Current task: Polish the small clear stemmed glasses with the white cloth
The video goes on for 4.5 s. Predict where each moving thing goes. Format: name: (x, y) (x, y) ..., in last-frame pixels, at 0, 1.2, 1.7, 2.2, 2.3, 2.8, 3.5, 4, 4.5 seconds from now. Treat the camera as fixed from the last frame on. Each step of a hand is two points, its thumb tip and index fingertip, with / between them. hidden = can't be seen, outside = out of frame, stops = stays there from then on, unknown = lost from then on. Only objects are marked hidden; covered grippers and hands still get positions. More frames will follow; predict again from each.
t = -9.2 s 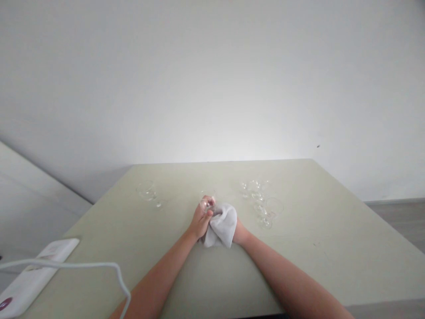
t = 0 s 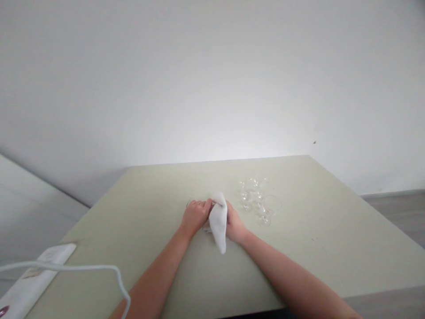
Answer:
small clear stemmed glass: (208, 213) (208, 213) (208, 212) (210, 211) (210, 211) (211, 208) (212, 205) (212, 207) (211, 208)

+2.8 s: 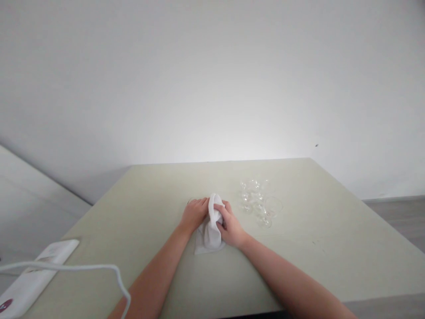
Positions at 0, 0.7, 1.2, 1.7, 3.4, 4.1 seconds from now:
white cloth: (211, 227) (213, 228) (212, 229) (212, 230) (219, 222) (226, 237)
small clear stemmed glass: (211, 209) (212, 205) (212, 207) (211, 209) hidden (212, 217)
right hand: (217, 225)/(211, 207) (216, 216)/(215, 205) (214, 219)/(215, 207) (214, 220)/(215, 208) (216, 216)/(217, 204) (218, 219)/(218, 216)

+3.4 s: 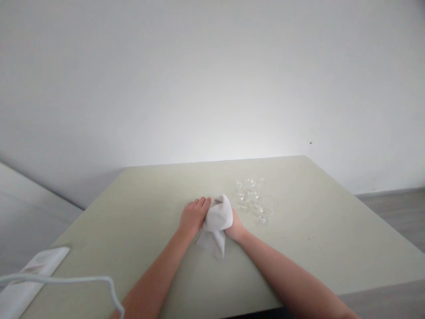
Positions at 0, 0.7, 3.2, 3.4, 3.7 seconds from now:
white cloth: (217, 223) (224, 237) (224, 222) (214, 223) (211, 240)
small clear stemmed glass: hidden (210, 218) (206, 201) (198, 201) (209, 204)
left hand: (207, 208)/(209, 204) (210, 213)/(215, 209) (208, 206)/(201, 195) (204, 205)/(204, 197) (214, 211)/(214, 200)
right hand: (213, 217)/(215, 204) (216, 220)/(216, 217) (221, 209)/(221, 210) (213, 218)/(212, 206) (215, 223)/(213, 223)

